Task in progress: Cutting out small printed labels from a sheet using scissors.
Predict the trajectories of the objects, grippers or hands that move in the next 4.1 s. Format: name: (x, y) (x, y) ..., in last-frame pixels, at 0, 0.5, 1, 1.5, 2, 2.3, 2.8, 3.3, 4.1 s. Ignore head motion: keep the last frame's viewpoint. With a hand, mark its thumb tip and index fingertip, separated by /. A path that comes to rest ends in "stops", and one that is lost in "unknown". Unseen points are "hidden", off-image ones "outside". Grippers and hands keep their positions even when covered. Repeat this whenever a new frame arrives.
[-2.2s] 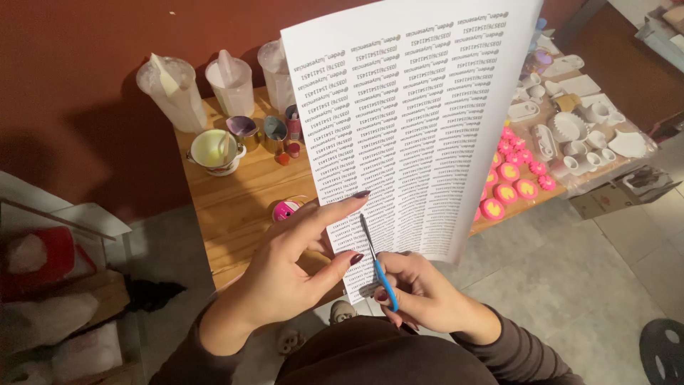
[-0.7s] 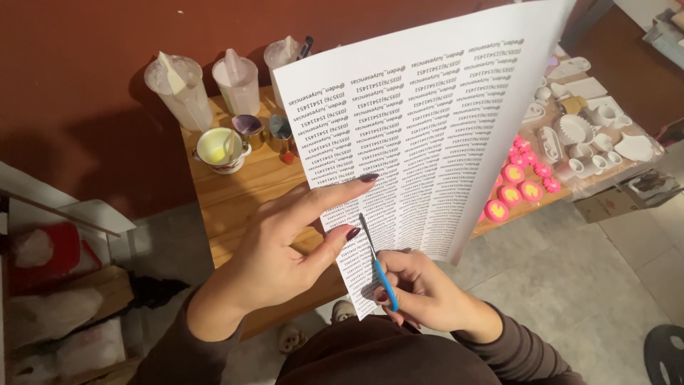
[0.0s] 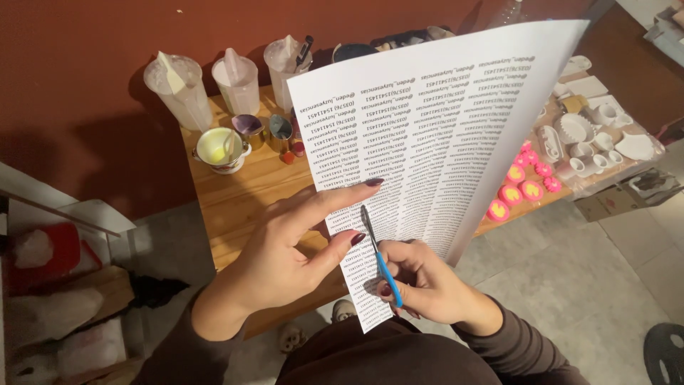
printed label sheet: (422, 148) (408, 149) (420, 153) (421, 155) (426, 161) (429, 163) (430, 172) (433, 173) (442, 180)
left hand: (356, 236)/(372, 188) (343, 208)/(366, 164) (345, 213)/(365, 166) (348, 211)/(368, 164) (350, 218)/(370, 169) (353, 219)/(373, 172) (344, 210)/(371, 157) (348, 214)/(376, 162) (355, 224)/(386, 172)
right hand: (378, 288)/(387, 287) (379, 290)/(392, 295) (379, 290)/(387, 288) (374, 286)/(383, 286) (373, 282)/(382, 282) (372, 278)/(382, 280) (371, 284)/(386, 285) (375, 281)/(388, 283) (378, 273)/(384, 277)

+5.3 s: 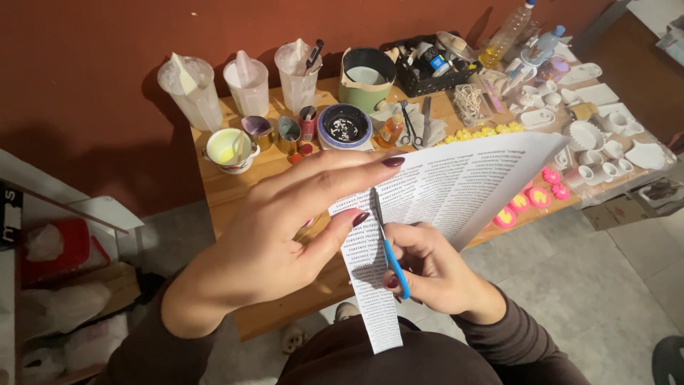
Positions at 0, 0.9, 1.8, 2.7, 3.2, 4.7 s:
blue-handled scissors: (388, 245) (382, 256) (382, 245) (503, 218) (267, 251) outside
printed label sheet: (449, 190) (434, 199) (426, 191) (298, 172) (249, 279) outside
long strip of printed labels: hidden hidden hidden (303, 266) (258, 358) outside
left hand: (356, 217)/(388, 169) (338, 218)/(389, 197) (337, 217)/(389, 191) (233, 229)/(263, 191) (187, 362)/(207, 318) outside
right hand: (382, 277)/(396, 273) (377, 284)/(399, 279) (375, 278)/(397, 268) (455, 231)/(458, 227) (277, 264)/(275, 245) outside

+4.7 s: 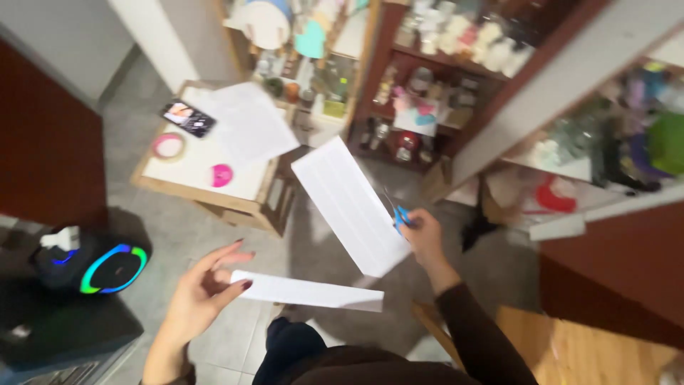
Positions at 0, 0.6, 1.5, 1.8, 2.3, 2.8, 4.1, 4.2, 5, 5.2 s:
blue-handled scissors: (398, 214) (358, 180) outside outside outside outside outside outside outside outside
printed label sheet: (351, 205) (254, 86) stops
long strip of printed labels: (307, 292) (316, 227) (553, 365) outside (652, 313) (615, 311) (620, 304) (622, 305) (616, 321) (606, 310)
left hand: (244, 287)/(240, 243) (282, 209)/(282, 203) (604, 380)/(593, 383) outside outside outside outside outside outside outside
right hand: (399, 225)/(406, 220) (354, 188)/(351, 183) outside outside outside outside outside outside outside outside

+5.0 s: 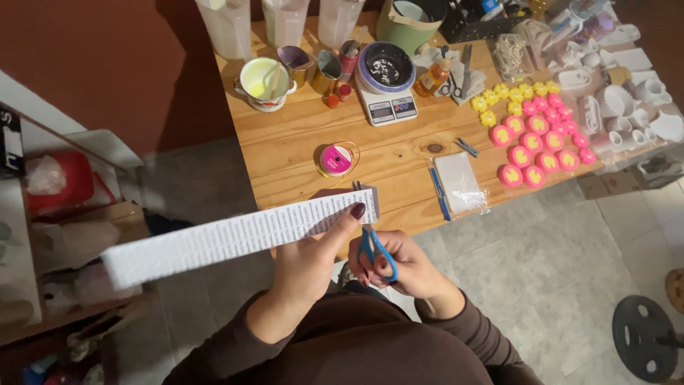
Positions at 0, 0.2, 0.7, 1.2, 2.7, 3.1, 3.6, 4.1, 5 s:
blue-handled scissors: (371, 240) (359, 262) (279, 236) (265, 245) (319, 231) (317, 234) (317, 234) (316, 234) (332, 206)
long strip of printed labels: (244, 234) (234, 237) outside outside (230, 218) (226, 222) (226, 225) (229, 225) (241, 225)
left hand: (355, 214)/(356, 204) (326, 204)/(327, 195) outside outside (299, 206)/(292, 193) (296, 206)/(284, 187) (295, 207)/(281, 186) (299, 212)/(299, 205) (297, 220)/(297, 211)
right hand: (381, 265)/(373, 275) (378, 282)/(371, 288) (295, 238)/(303, 241) (279, 242)/(291, 243) (313, 242)/(315, 250) (312, 244)/(314, 254) (314, 249)/(317, 260) (315, 250)/(316, 259) (323, 217)/(330, 214)

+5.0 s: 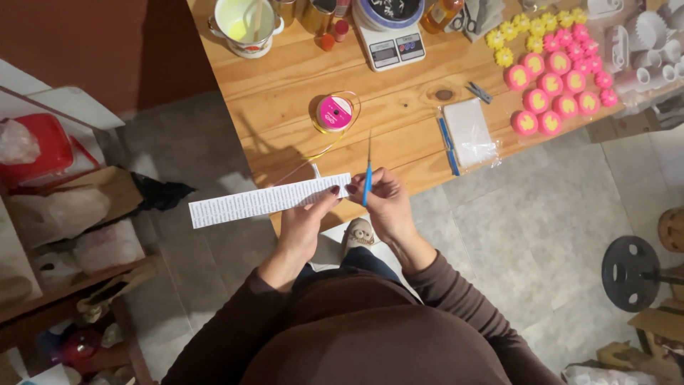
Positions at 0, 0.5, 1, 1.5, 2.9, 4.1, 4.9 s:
blue-handled scissors: (368, 175) (356, 216) (356, 217) (355, 216) (360, 221) (350, 217) (339, 201)
long strip of printed labels: (271, 199) (262, 206) (261, 209) (261, 211) (258, 207) (262, 211) (266, 192)
left hand: (332, 192)/(330, 182) (336, 188)/(330, 176) (335, 190)/(332, 179) (335, 191)/(336, 182) (325, 190)/(314, 167) (327, 193)/(322, 178) (313, 187)/(307, 175)
right hand: (359, 188)/(366, 184) (352, 232)/(345, 232) (352, 233)/(349, 237) (351, 233)/(349, 242) (361, 238)/(353, 237) (347, 236)/(348, 245) (338, 207)/(342, 224)

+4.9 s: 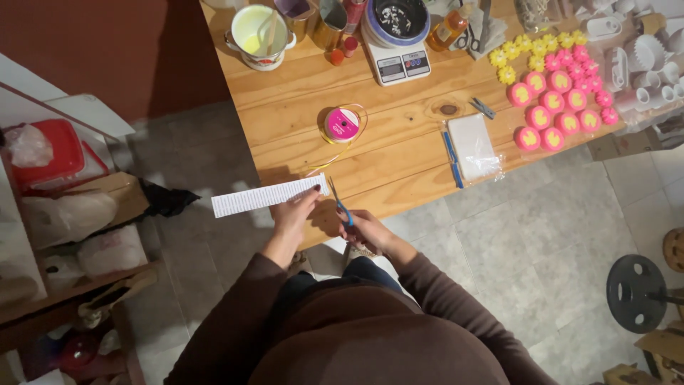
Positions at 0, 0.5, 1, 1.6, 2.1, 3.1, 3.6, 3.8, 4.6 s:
blue-handled scissors: (341, 206) (366, 187) (357, 223) (357, 223) (354, 223) (357, 187) (349, 225) stops
long strip of printed labels: (269, 196) (280, 206) (268, 209) (270, 212) (269, 214) (279, 202) (272, 212) stops
left hand: (316, 192)/(310, 181) (338, 203)/(335, 192) (335, 195)/(330, 182) (335, 198)/(331, 182) (334, 199)/(332, 182) (331, 200)/(322, 181) (328, 199)/(324, 187) (327, 200)/(316, 179) (327, 201)/(316, 178)
right hand: (340, 211)/(343, 229) (358, 200)/(355, 202) (352, 243)/(348, 241) (352, 241)/(352, 245) (350, 245)/(352, 251) (351, 198)/(346, 199) (345, 242)/(341, 242) (343, 241)/(344, 243) (344, 242)/(346, 248)

